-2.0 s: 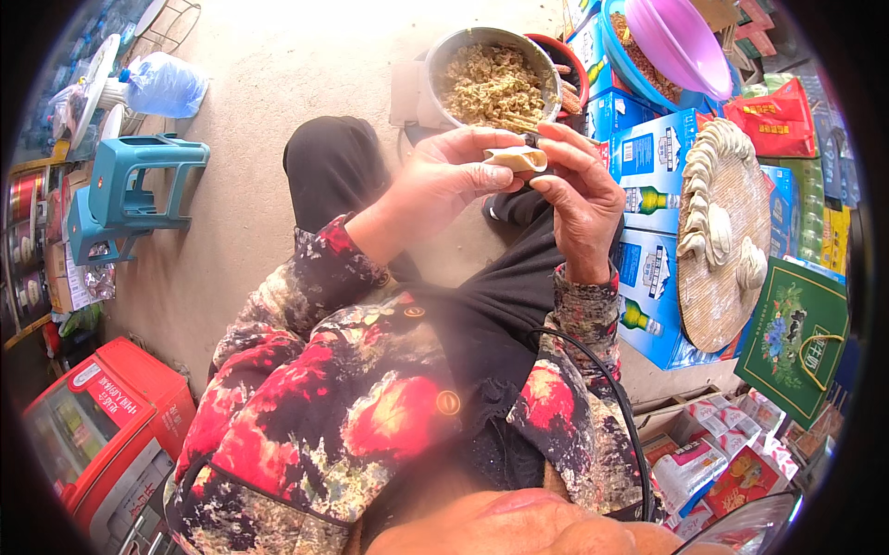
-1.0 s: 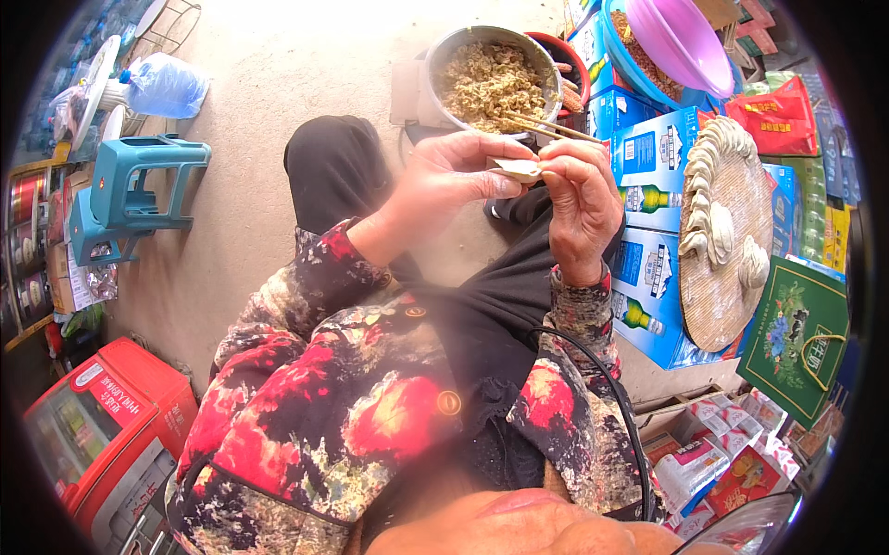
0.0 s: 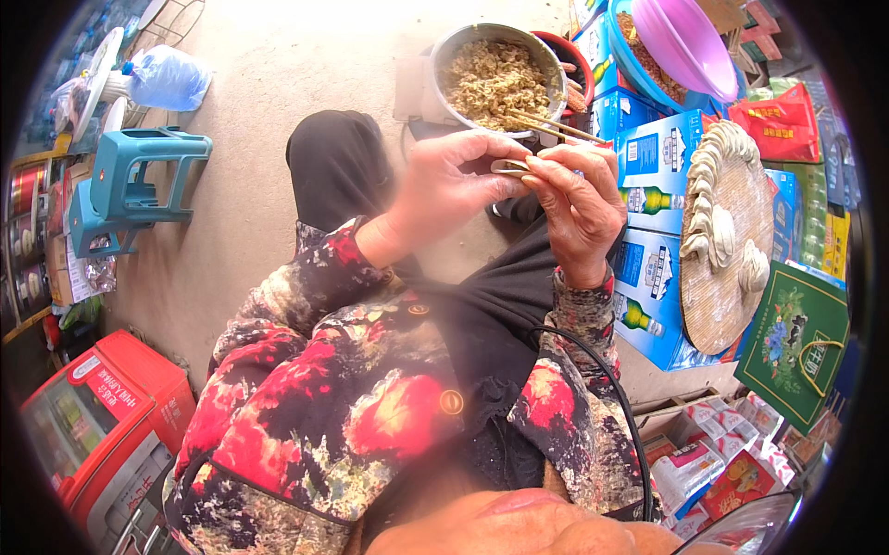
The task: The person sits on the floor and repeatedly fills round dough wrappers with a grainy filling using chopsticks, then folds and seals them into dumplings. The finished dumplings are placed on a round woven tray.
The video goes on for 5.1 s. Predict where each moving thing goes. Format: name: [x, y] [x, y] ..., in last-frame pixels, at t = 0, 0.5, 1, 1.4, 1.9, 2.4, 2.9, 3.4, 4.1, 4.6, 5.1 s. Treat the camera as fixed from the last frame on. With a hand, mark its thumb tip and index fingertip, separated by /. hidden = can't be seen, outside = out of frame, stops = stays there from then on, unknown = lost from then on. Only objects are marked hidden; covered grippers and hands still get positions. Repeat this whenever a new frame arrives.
left hand: [517, 183]/[525, 157] [520, 181]/[527, 155] [523, 185]/[529, 164] [518, 185]/[524, 164] [490, 134]/[503, 135] [479, 130]/[492, 132] [492, 134]/[504, 130] [503, 152]/[510, 151] [506, 152]/[516, 148] [503, 154]/[508, 153] [490, 198]/[517, 150]
right hand: [525, 179]/[536, 159] [532, 172]/[539, 167] [525, 173]/[535, 167] [517, 174]/[526, 166] [506, 175]/[509, 145] [510, 172]/[511, 143] [514, 171]/[508, 146] [508, 174]/[507, 149] [505, 173]/[501, 157] stops

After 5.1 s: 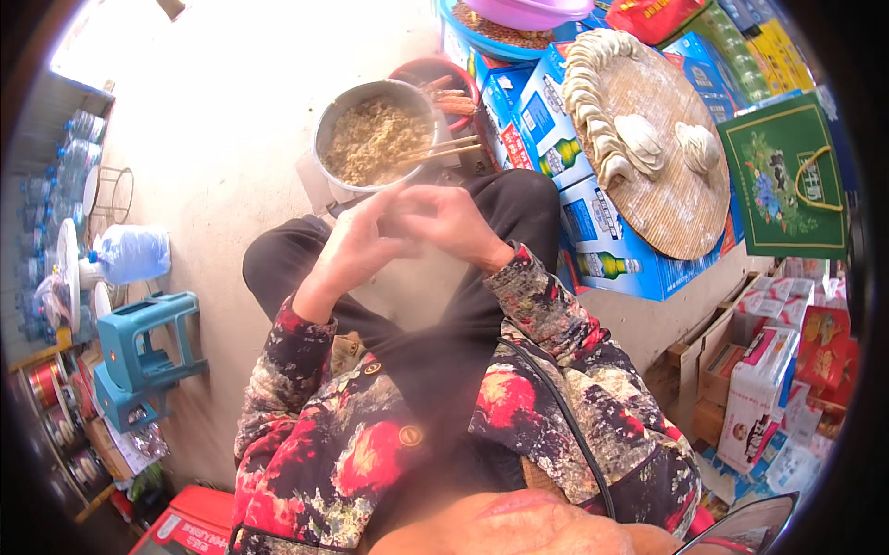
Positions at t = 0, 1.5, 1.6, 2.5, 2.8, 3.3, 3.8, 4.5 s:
round dough wrapper: hidden hidden hidden hidden [610, 107] [675, 128] [657, 166] [657, 166]
left hand: [407, 243]/[408, 190] [613, 181]/[612, 172] [613, 178]/[613, 169] [596, 89]/[580, 81] [627, 86]/[614, 85] [688, 116]/[676, 111] [632, 114]/[639, 121] [642, 105]/[643, 104]
right hand: [402, 220]/[391, 208] [417, 213]/[417, 181] [417, 212]/[414, 184] [403, 217]/[402, 202] stops

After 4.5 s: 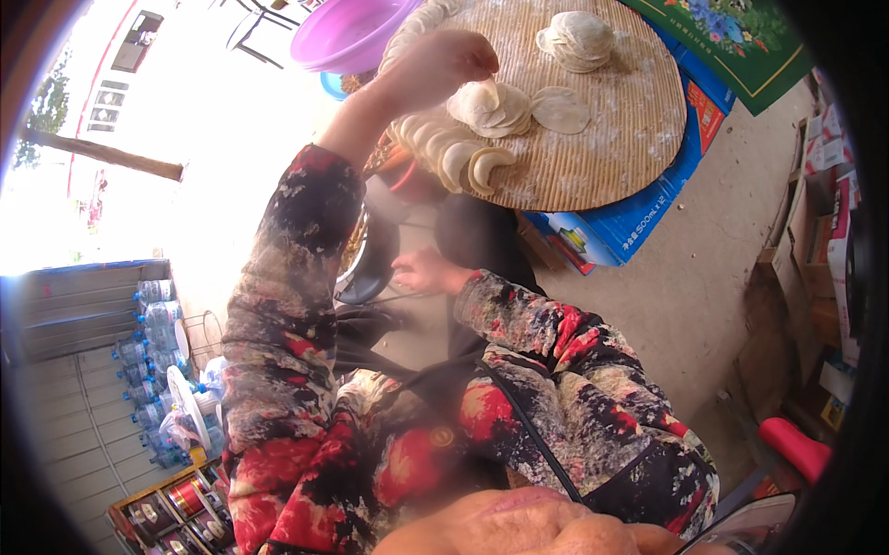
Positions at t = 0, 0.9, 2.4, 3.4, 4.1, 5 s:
round dough wrapper: [476, 100] [575, 159] stops
round dough wrapper: hidden hidden [478, 95] [323, 189] [329, 263] [367, 222]
round dough wrapper: hidden hidden [478, 95] [318, 192] [324, 267] [340, 264]
dumpling dough wrapper: hidden hidden [478, 95] [318, 192] [324, 267] [340, 264]
left hand: [485, 74]/[490, 69] [482, 63]/[493, 51] [477, 100]/[474, 82] [319, 210]/[316, 172] [315, 281]/[321, 257] [319, 274]/[328, 253]
right hand: [398, 279]/[394, 265] [394, 281]/[393, 267] [393, 283]/[392, 267] [380, 241]/[375, 239] [331, 274]/[324, 253] [374, 208]/[361, 204]

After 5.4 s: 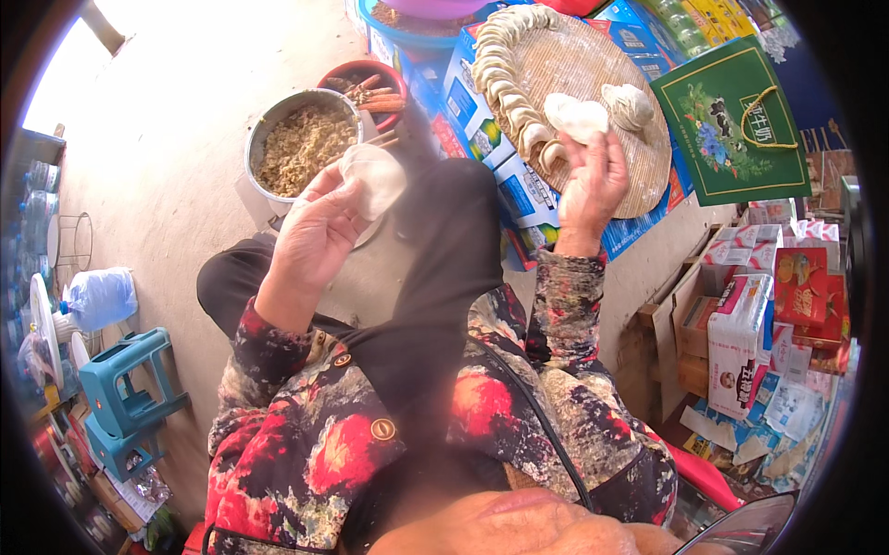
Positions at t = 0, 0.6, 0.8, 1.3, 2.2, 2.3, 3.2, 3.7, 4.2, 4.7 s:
round dough wrapper: [585, 121] [552, 118] stops
round dough wrapper: [372, 179] [363, 176] [360, 164] [379, 161] [350, 172] [351, 164] [479, 104] [521, 69] stops
dumpling dough wrapper: [372, 179] [365, 175] [360, 165] [365, 171] [351, 173] [352, 167] [332, 168] [246, 187] [248, 212] [243, 214]
pair of wooden chopsticks: [379, 140] [379, 140] [379, 140] [379, 140] [379, 140] [379, 140] [379, 140] [379, 140] [339, 152] [330, 161]
left hand: [346, 179]/[357, 154] [340, 179]/[368, 150] [344, 184]/[364, 152] [352, 184]/[351, 150] [341, 202]/[361, 149] [342, 198]/[355, 147] [296, 180]/[316, 150] [224, 194]/[233, 168] [225, 216]/[231, 194] [224, 219]/[228, 199]
right hand: [596, 131]/[593, 115] [391, 201]/[376, 172] [391, 168]/[374, 160] [411, 144]/[390, 141] [376, 186]/[368, 165] [381, 168]/[368, 158] [521, 108]/[495, 90] [435, 134]/[433, 131] [348, 139]/[351, 139] [352, 154]/[351, 150]

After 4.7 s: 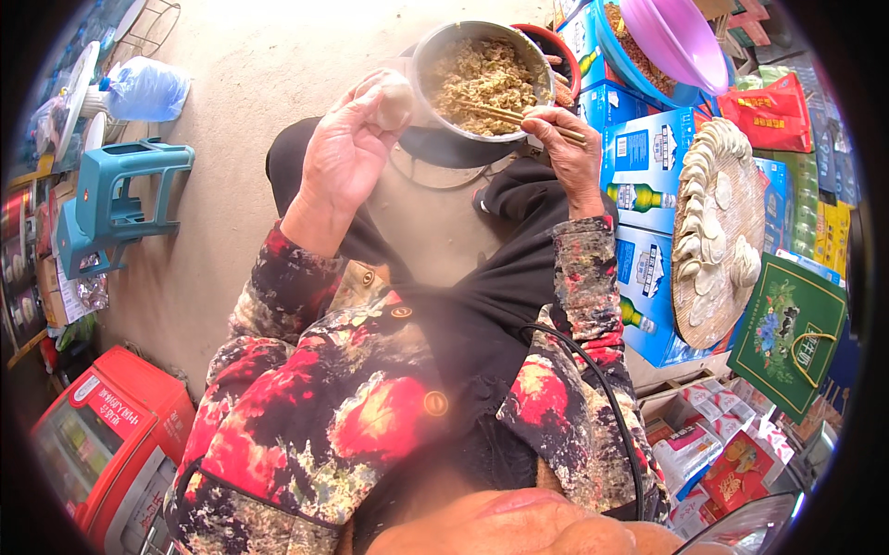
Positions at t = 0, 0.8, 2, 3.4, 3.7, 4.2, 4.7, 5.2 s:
dumpling dough wrapper: [390, 100] [419, 107] [459, 118] [498, 162] [504, 160] [500, 163] [511, 153] [511, 153]
pair of wooden chopsticks: [521, 119] [559, 114] [549, 124] [532, 139] stops
left hand: [370, 91]/[381, 73] [404, 91]/[424, 83] [448, 111]/[463, 98] [496, 152]/[520, 129] [501, 175]/[513, 142] [508, 179]/[513, 147] [490, 157]/[507, 131] [492, 164]/[509, 133]
right hand: [529, 122]/[528, 117] [614, 123]/[595, 119] [587, 114]/[571, 118] [515, 172]/[519, 160] [522, 167]/[528, 155] [523, 168]/[526, 153] [526, 170]/[534, 139] [542, 158]/[542, 147]

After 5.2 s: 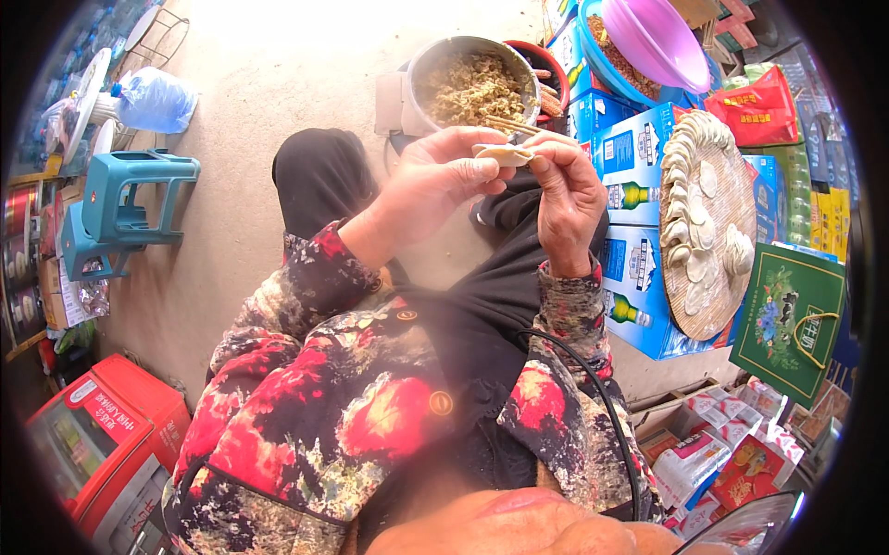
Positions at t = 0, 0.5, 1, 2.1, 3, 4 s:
left hand: [486, 163]/[502, 136] [495, 168]/[502, 140] [489, 175]/[503, 147] [501, 180]/[500, 160] [465, 140]/[468, 139] [466, 143]/[472, 143]
right hand: [533, 157]/[532, 147] [529, 159]/[529, 151] [519, 167]/[515, 153] [509, 169]/[504, 159] [486, 171]/[480, 149] [490, 166]/[483, 146]

